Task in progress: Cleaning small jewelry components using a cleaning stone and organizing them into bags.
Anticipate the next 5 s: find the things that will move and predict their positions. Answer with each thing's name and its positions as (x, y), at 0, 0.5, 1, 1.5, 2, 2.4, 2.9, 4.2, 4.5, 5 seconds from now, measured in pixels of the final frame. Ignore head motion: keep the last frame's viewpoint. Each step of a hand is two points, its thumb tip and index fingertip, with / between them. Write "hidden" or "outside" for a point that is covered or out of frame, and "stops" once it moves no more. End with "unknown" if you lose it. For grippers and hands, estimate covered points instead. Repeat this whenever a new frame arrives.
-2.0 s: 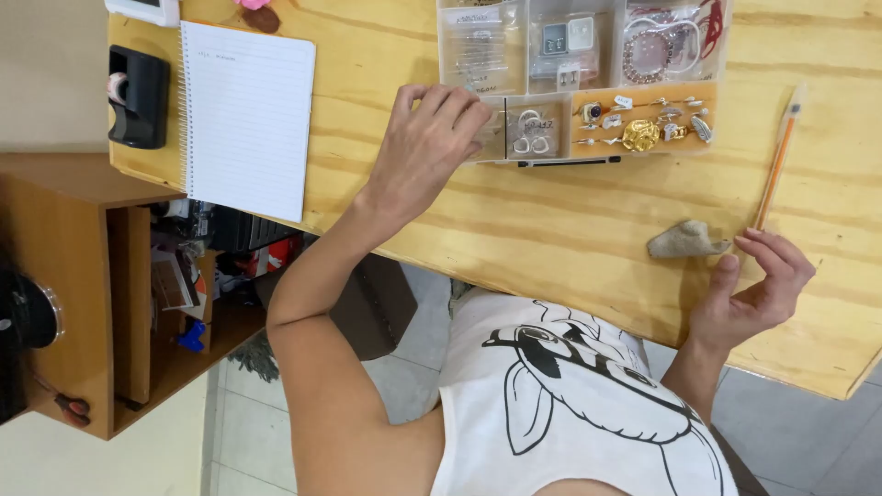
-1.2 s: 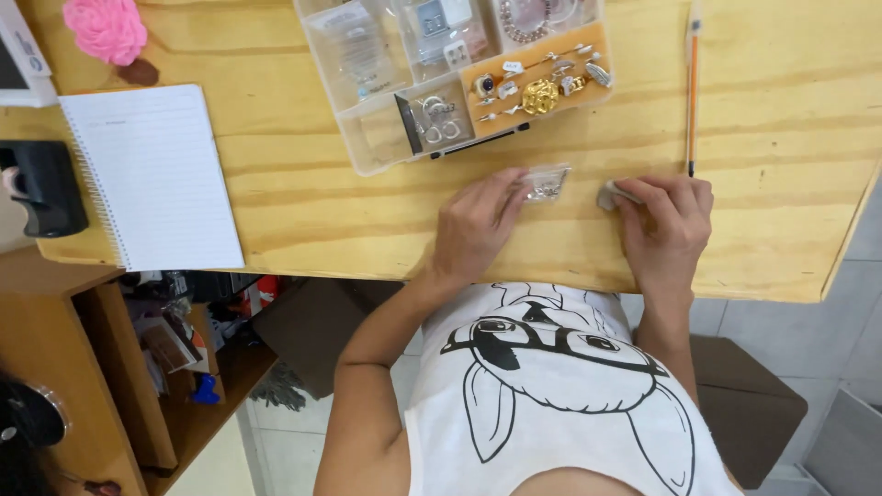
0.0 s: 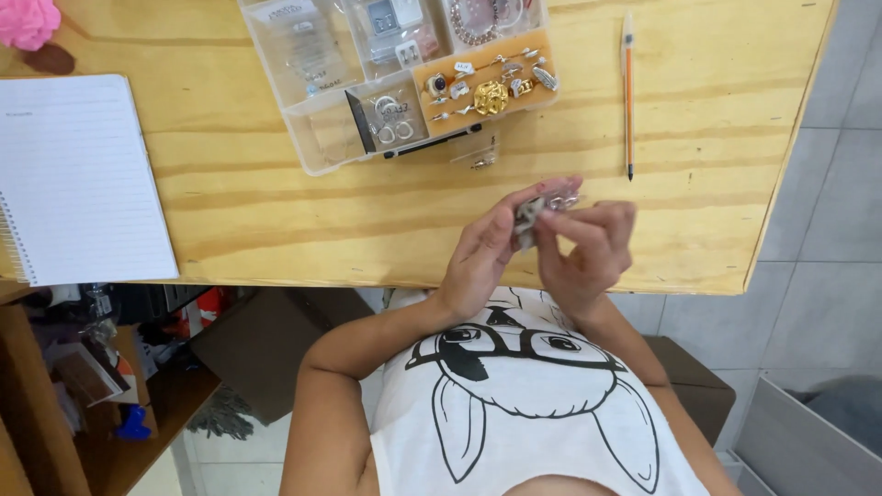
grey cleaning cloth: (528, 220) (613, 192) (635, 192) (613, 198) (632, 191) (559, 201) (545, 186) hidden hidden (376, 160)
small clear bag of studs: (557, 200) (564, 202) (550, 168) (487, 181) stops
small clear bag with two ring earrings: (480, 160) (480, 160) (504, 159) (527, 159) (550, 158) (568, 180) (510, 182) (314, 121) (317, 124) (321, 126)
left hand: (509, 206)/(559, 174) (524, 202)/(542, 194) (547, 174)/(554, 143) (531, 177)/(537, 164) (555, 164)/(569, 135) (546, 195)/(587, 159) (484, 160)/(512, 139) (402, 239)/(413, 236) stops
right hand: (541, 207)/(545, 214) (622, 180)/(634, 179) (650, 181)/(661, 182) (624, 188)/(634, 190) (650, 191)/(659, 190) (571, 184)/(581, 188) (549, 183)/(555, 171) (320, 104)/(322, 109) (320, 107)/(329, 113) (320, 107)/(335, 113)

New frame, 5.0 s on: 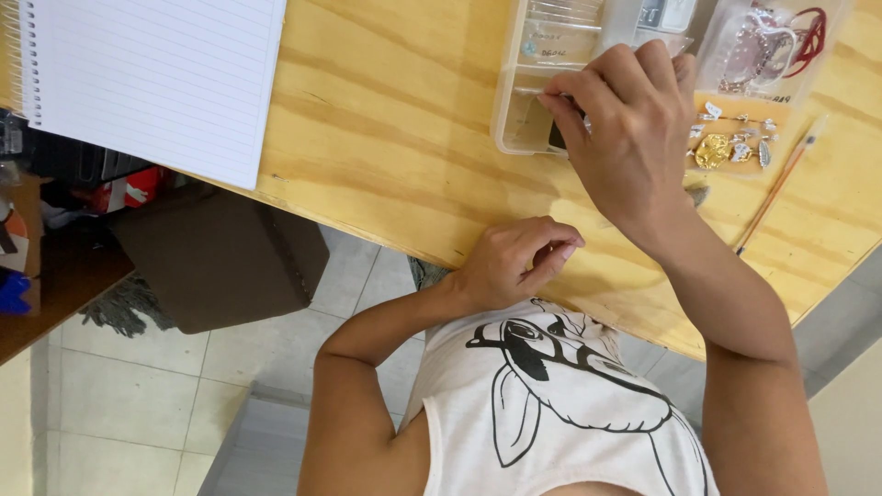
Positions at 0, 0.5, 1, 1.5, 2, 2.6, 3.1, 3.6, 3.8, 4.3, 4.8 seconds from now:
grey cleaning cloth: (697, 196) (697, 196) (697, 196) (697, 196) (712, 213) (707, 269) (707, 259) (746, 251) (693, 281) (703, 256) (765, 247)
small clear bag of studs: (629, 211) (629, 211) (629, 211) (629, 211) (637, 213) (696, 247) (695, 253) (694, 261) (683, 280) (685, 241) (596, 93)
left hand: (567, 244)/(574, 245) (567, 245)/(576, 244) (566, 245)/(576, 244) (573, 252)/(578, 249) (625, 223)/(648, 190) (705, 248)/(725, 227) (676, 240)/(693, 224) (725, 269)/(732, 268) (716, 290)/(724, 281) (712, 259)/(715, 256) (619, 95)/(629, 91)
right hand: (545, 73)/(563, 90) (563, 63)/(566, 96) (562, 62)/(563, 89) (701, 113)/(729, 149) (673, 225)/(696, 202) (687, 261)/(708, 260) (689, 253)/(703, 259) (736, 251)/(745, 237) (684, 261)/(684, 247) (698, 257)/(719, 238) (768, 247)/(787, 250)

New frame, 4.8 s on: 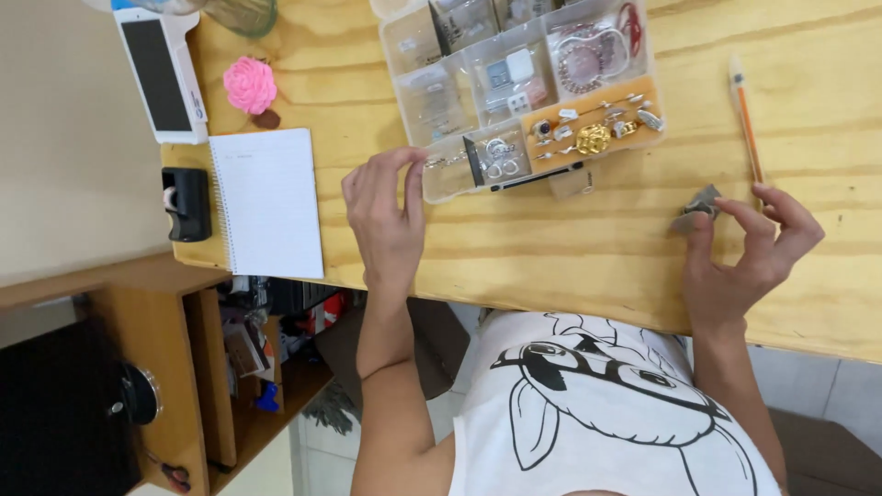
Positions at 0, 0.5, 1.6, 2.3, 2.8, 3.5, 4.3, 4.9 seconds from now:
grey cleaning cloth: (697, 208) (691, 214) (703, 204) (689, 223) (636, 211) stops
small clear bag of studs: (438, 161) (457, 170) (448, 169) (448, 169) (448, 169) (448, 169) hidden hidden
small clear labeled jewelry bag: (572, 182) (572, 182) (605, 218) (608, 222) (612, 227) (537, 269) (499, 159) (491, 147)
left hand: (417, 164)/(423, 159) (448, 167)/(449, 171) (590, 235)/(584, 199) (601, 226)/(617, 201) (610, 227)/(635, 249) (520, 273)/(506, 278) (424, 154)/(433, 172) (421, 158)/(433, 178)
right hand: (710, 206)/(720, 203) (707, 215)/(708, 209) (631, 225)/(628, 223) (683, 225)/(703, 220) (638, 215)/(631, 209) (538, 266)/(530, 262) (513, 144)/(511, 154) (513, 133)/(502, 139)

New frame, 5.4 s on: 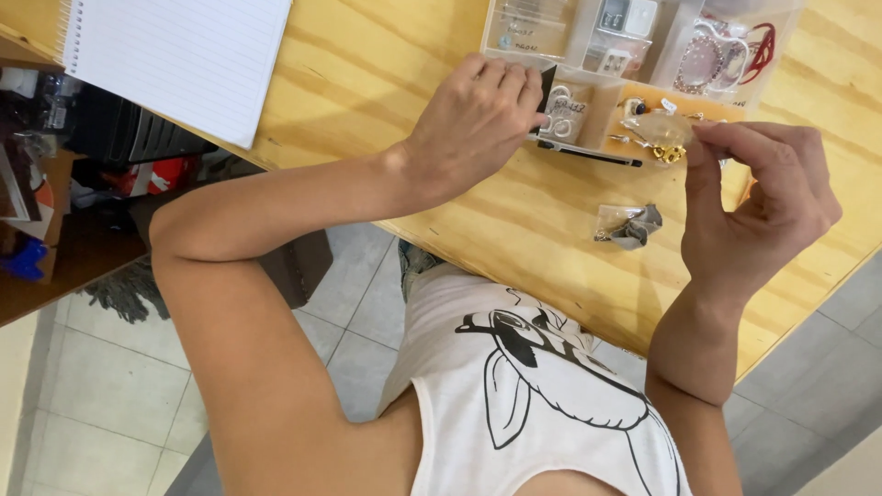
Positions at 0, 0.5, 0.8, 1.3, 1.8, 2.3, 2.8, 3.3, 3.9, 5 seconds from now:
grey cleaning cloth: (638, 226) (638, 226) (638, 226) (638, 226) (638, 226) (638, 226) (638, 226) (638, 226) (635, 240) (703, 234)
small clear labeled jewelry bag: (659, 130) (625, 100) (559, 62) (531, 81) (533, 85) (534, 89) stops
small clear bag of silver pieces: (612, 225) (612, 225) (612, 225) (612, 225) (612, 225) (612, 225) (612, 225) (612, 225) (615, 251) (660, 239)
left hand: (544, 119)/(529, 71) (558, 169)/(506, 103) (539, 143)/(513, 97) (504, 92)/(512, 106) (511, 70)/(510, 93) (508, 46)/(519, 78) (515, 35)/(524, 73) (577, 156)/(566, 147) (618, 247)/(623, 232) (655, 226)/(699, 213)
right hand: (697, 124)/(703, 133) (668, 97)/(670, 103) (599, 62)/(589, 62) (550, 61)/(546, 69) (566, 74)/(569, 58) (708, 214)/(738, 208) (702, 258)/(716, 258) (713, 253)/(724, 248) (647, 252)/(661, 246) (710, 258)/(724, 242)

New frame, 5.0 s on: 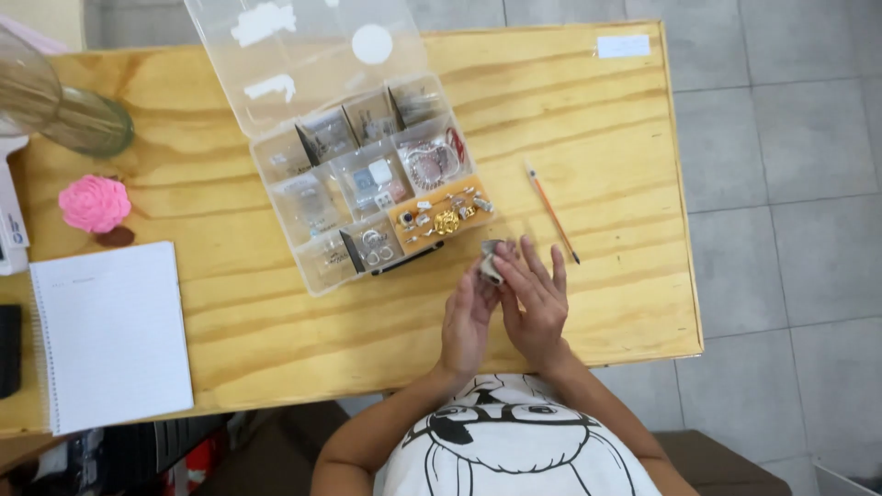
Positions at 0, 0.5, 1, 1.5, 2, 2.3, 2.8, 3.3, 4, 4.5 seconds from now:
grey cleaning cloth: (492, 263) (500, 258) (498, 245) (505, 269) (492, 296) (516, 304) (538, 244) stops
small clear bag of silver pieces: (487, 280) (490, 280) (494, 277) (495, 279) (486, 313) (455, 307) (321, 261) (333, 261) stops
left hand: (463, 277)/(491, 249) (464, 285)/(496, 250) (486, 279)/(500, 245) (504, 283)/(490, 274) (486, 303)/(478, 289) (437, 307)/(433, 304) (308, 269)/(311, 270) (327, 265)/(319, 264) (315, 253)/(304, 258) (451, 330)/(440, 329)
right hand: (500, 276)/(495, 262) (511, 266)/(501, 261) (500, 263)/(494, 253) (526, 280)/(503, 263) (488, 301)/(482, 306) (508, 290)/(515, 314) (535, 273)/(555, 245) (544, 270)/(549, 259) (558, 266)/(561, 260) (567, 261)/(569, 265)

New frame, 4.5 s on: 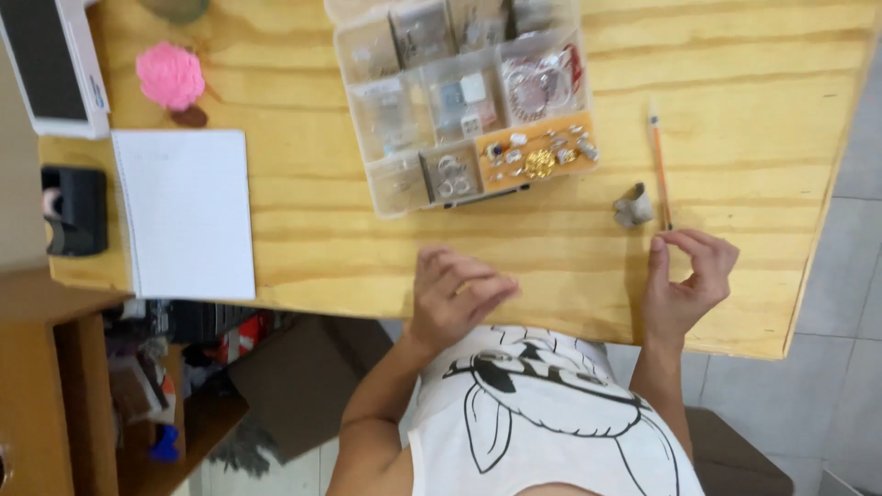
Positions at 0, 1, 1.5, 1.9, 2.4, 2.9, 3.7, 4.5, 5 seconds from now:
grey cleaning cloth: (633, 207) (633, 207) (633, 207) (633, 207) (635, 198) (628, 198) (628, 198) (634, 197) (638, 235)
clear bag of silver hoop earrings: (452, 176) (452, 176) (452, 176) (452, 176) (452, 176) hidden hidden (534, 246) (566, 227)
left hand: (520, 286)/(508, 283) (559, 362)/(541, 336) (449, 199)/(447, 193) (391, 178)/(389, 183) (332, 189)/(335, 185) (386, 173)/(379, 166) (392, 196)/(374, 171) (538, 259)/(545, 228) (564, 230)/(578, 219)
right hand: (663, 233)/(663, 238) outside (613, 338)/(602, 318) (687, 211)/(685, 209) (634, 203)/(642, 193) (634, 214)/(647, 208) (646, 244)/(650, 234) (620, 225)/(638, 204) (659, 227)/(658, 223)

